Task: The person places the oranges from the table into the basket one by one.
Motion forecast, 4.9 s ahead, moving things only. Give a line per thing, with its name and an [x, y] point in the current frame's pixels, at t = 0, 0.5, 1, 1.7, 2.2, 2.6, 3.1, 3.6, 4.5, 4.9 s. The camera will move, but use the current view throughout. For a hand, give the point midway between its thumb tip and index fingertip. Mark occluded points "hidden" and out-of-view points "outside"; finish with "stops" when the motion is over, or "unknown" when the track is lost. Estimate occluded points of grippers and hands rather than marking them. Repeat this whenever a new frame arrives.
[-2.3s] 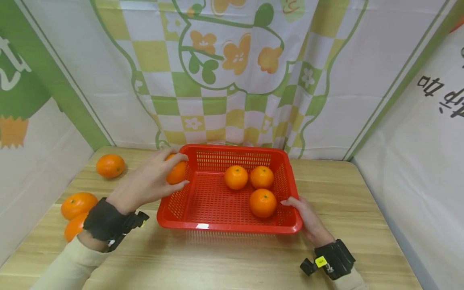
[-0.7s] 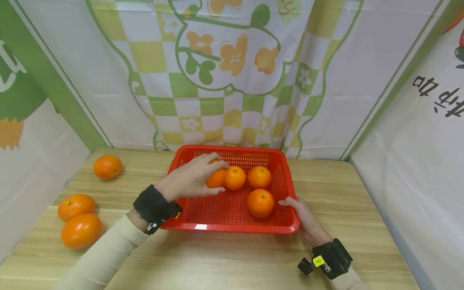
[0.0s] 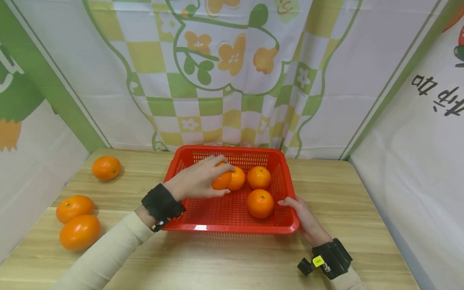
orange: [220, 176] [227, 183] [232, 191] [234, 198] [233, 201] [235, 202] [236, 202] [233, 201] [229, 201] [229, 201]
left hand: [226, 182] [231, 189] [235, 197] [236, 206] [235, 210] [236, 210] [237, 210] [235, 212] [233, 204] [230, 200]

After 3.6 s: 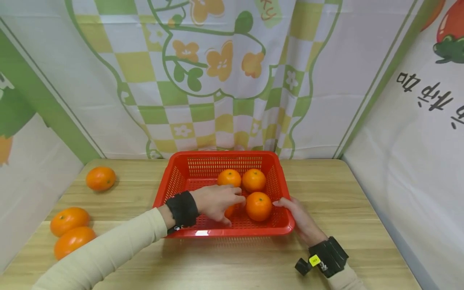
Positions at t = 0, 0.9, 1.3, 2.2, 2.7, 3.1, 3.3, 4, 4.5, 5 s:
left hand: [230, 215] [228, 207] [225, 204] [219, 195] [214, 188] [210, 184] [208, 182] [191, 174] [182, 171] [162, 161]

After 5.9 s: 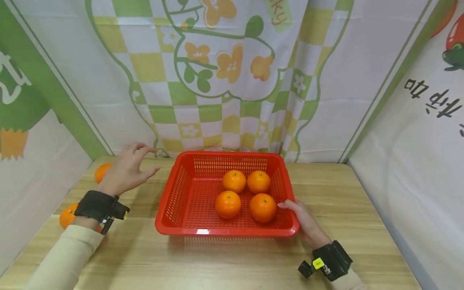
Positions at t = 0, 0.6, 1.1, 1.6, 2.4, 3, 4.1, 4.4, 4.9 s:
orange: [108, 176] [108, 176] [108, 176] [108, 176] [110, 175] [109, 174] [120, 173] [126, 171] [142, 167]
left hand: [153, 161] [139, 160] [131, 159] [124, 165] [118, 170] [117, 173] [128, 173] [134, 171] [150, 169]

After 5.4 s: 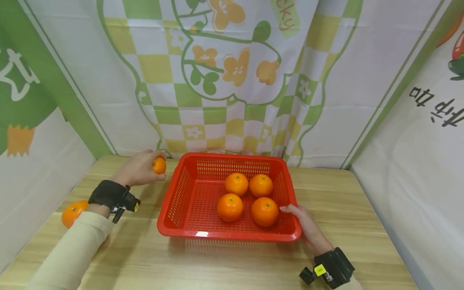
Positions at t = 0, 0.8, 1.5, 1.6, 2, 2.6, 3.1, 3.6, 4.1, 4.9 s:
orange: [155, 165] [173, 162] [191, 164] [194, 165] [205, 170] [212, 174] [209, 178] [210, 182] stops
left hand: [162, 168] [178, 164] [196, 168] [199, 168] [208, 173] [215, 179] [212, 182] [214, 185] [214, 186] [214, 182]

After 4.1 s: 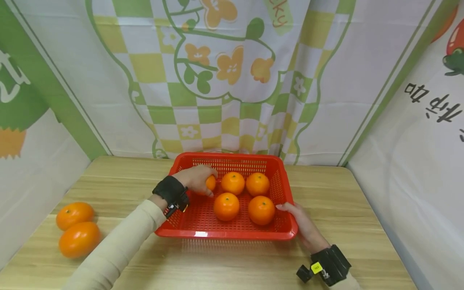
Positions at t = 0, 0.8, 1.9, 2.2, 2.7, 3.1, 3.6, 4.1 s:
left hand: [210, 186] [210, 182] [203, 173] [201, 172] [193, 166] [183, 168] [174, 170] [154, 174]

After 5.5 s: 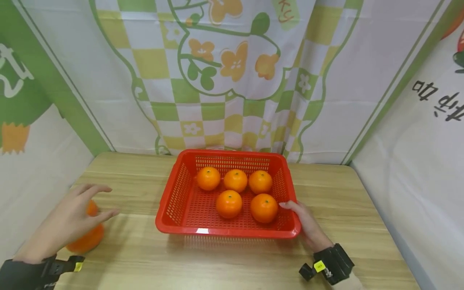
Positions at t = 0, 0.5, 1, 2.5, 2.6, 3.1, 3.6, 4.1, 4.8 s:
orange: [84, 235] [84, 235] [84, 235] [90, 235] [92, 234] [98, 232] [106, 228] [111, 221] [124, 215]
left hand: [113, 200] [101, 211] [100, 219] [109, 231] [110, 230] [115, 229] [122, 224] [124, 218] [139, 213]

